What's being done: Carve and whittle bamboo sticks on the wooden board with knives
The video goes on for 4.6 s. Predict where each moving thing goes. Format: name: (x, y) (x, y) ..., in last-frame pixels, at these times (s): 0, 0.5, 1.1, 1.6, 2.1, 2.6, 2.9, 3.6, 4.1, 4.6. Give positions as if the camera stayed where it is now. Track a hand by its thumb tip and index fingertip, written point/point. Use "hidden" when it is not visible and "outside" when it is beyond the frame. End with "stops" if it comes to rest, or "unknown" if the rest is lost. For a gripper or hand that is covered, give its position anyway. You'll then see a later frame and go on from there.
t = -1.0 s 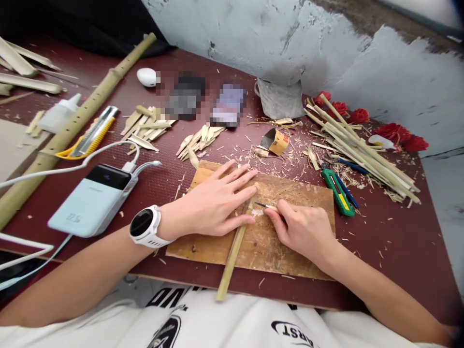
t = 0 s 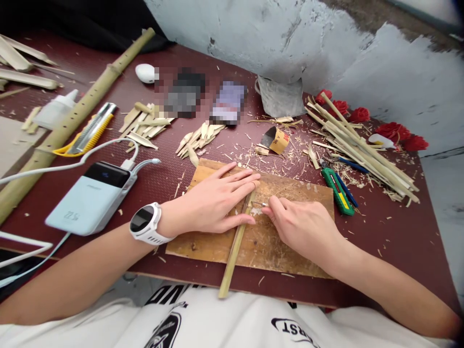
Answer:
right hand: (267, 209)/(280, 215) (263, 208)/(280, 212) (262, 209)/(279, 214) (263, 210)/(278, 215) (263, 211)/(280, 218) (263, 209)/(280, 215) (263, 209)/(280, 214) (264, 211)/(280, 217) (263, 213)/(278, 222) (262, 215)/(277, 226)

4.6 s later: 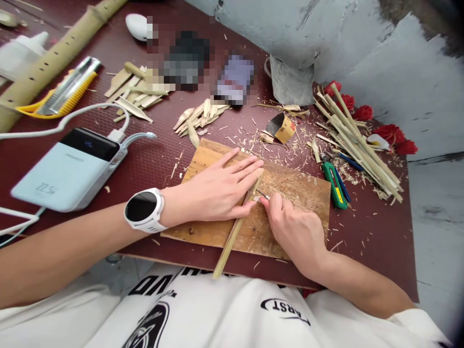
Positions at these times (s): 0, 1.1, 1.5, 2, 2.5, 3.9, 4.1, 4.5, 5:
split bamboo strip: (238, 224) (253, 178) (255, 175) (256, 173) stops
wooden-handled carving knife: (268, 198) (291, 200) (272, 201) (268, 201) stops
left hand: (256, 203)/(264, 172) (253, 197)/(256, 184) (257, 216)/(261, 177) (253, 214)/(265, 176) (253, 214)/(264, 176) (252, 215)/(267, 177) (252, 215)/(265, 176) stops
right hand: (264, 203)/(278, 215) (291, 206)/(287, 192) (275, 206)/(269, 193) (271, 206)/(263, 193) (278, 207)/(264, 194) (277, 209)/(263, 193) (276, 210)/(263, 194) (274, 208)/(263, 193) (270, 207)/(263, 193)

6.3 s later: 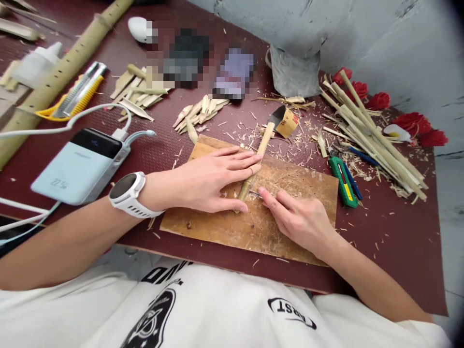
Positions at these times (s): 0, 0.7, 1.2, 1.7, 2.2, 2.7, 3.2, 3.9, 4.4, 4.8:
split bamboo strip: (255, 167) (277, 167) (304, 159) (303, 187) (294, 186) (291, 188) (285, 191) (289, 176) (287, 185) (290, 200)
wooden-handled carving knife: (262, 196) (311, 182) (318, 191) (295, 200) (305, 199) (308, 207) (308, 202) (328, 207) (285, 193) (273, 218)
left hand: (247, 209)/(266, 170) (243, 178)/(254, 161) (249, 187)/(260, 173) (253, 192)/(261, 185) (255, 196)/(280, 174) (255, 194)/(266, 170) (251, 195)/(261, 172) (256, 157)/(243, 133) (261, 182)/(257, 163) (259, 203)/(273, 192)
right hand: (274, 205)/(262, 191) (299, 181)/(307, 161) (312, 182)/(328, 158) (294, 191)/(293, 175) (299, 189)/(296, 173) (294, 192)/(291, 184) (298, 195)/(289, 192) (307, 199)/(304, 186) (274, 199)/(288, 181) (273, 204)/(274, 194)

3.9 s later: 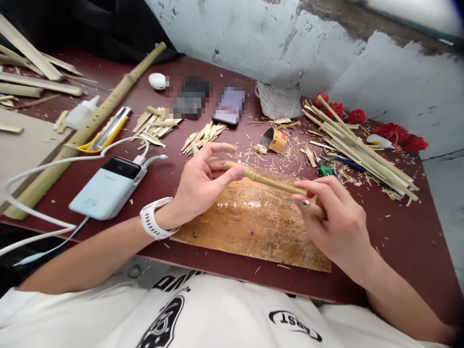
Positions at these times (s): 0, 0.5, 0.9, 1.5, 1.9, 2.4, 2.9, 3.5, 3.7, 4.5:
split bamboo strip: (276, 184) (275, 191) (280, 205) (271, 207) (264, 216) (266, 215) (280, 196) (280, 195) (279, 197) (272, 198)
wooden-handled carving knife: (315, 209) (278, 201) (271, 225) (291, 274) stops
left hand: (247, 170)/(236, 152) (253, 190)/(248, 174) (253, 207)/(264, 197) (261, 189)/(264, 181) (271, 199)/(277, 188) (273, 188)/(279, 188) (273, 193)/(273, 187) (260, 194)/(250, 196) (262, 197)/(252, 201) (257, 196)/(247, 199)
right hand: (293, 202)/(290, 191) (267, 204)/(276, 188) (266, 210)/(267, 201) (264, 213)/(269, 220) (258, 223)/(260, 222) (262, 222)/(267, 226) (275, 201)/(273, 194) (272, 198)/(281, 199) (272, 199)/(284, 205) (271, 204)/(271, 198)

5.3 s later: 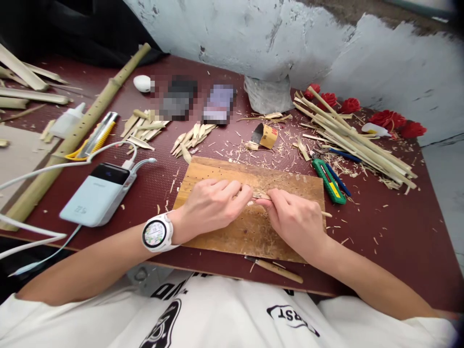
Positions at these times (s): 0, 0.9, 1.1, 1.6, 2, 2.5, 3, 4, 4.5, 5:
split bamboo strip: (265, 197) (265, 199) (265, 198) (267, 212) (275, 245) (277, 256) (277, 254) (274, 240) (265, 213) (269, 207)
left hand: (246, 192)/(238, 199) (242, 196)/(241, 203) (242, 196)/(241, 202) (250, 199)/(246, 199) (246, 206)/(238, 207) (246, 213)/(242, 214) (247, 214)/(247, 214) (251, 212)/(261, 204) (249, 208)/(266, 200) (247, 208)/(262, 194)
right hand: (259, 201)/(273, 206) (262, 200)/(275, 210) (261, 199)/(274, 209) (260, 221)/(273, 232) (257, 226)/(267, 255) (260, 230)/(268, 260) (263, 231)/(269, 259) (267, 220)/(263, 244) (261, 227)/(268, 243) (266, 221)/(272, 236)

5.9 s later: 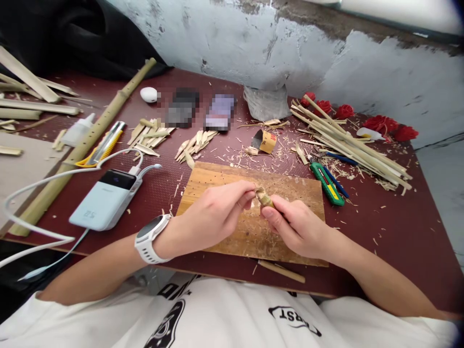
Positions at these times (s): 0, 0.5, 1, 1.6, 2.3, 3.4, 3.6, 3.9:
split bamboo strip: (267, 202) (269, 202) (268, 204) (263, 207) (281, 218) (272, 239) (272, 240) (281, 227)
left hand: (249, 198)/(256, 200) (253, 195)/(261, 191) (251, 206)/(268, 191) (255, 199)/(264, 196) (253, 196)/(260, 184) (262, 197)/(257, 204) (262, 196)/(258, 204) (260, 191)/(267, 183)
right hand: (263, 213)/(273, 224) (265, 209)/(264, 227) (268, 210)/(271, 211) (257, 215)/(267, 230) (276, 195)/(266, 220) (272, 203)/(260, 223) (272, 204)/(260, 225) (268, 202)/(261, 222)

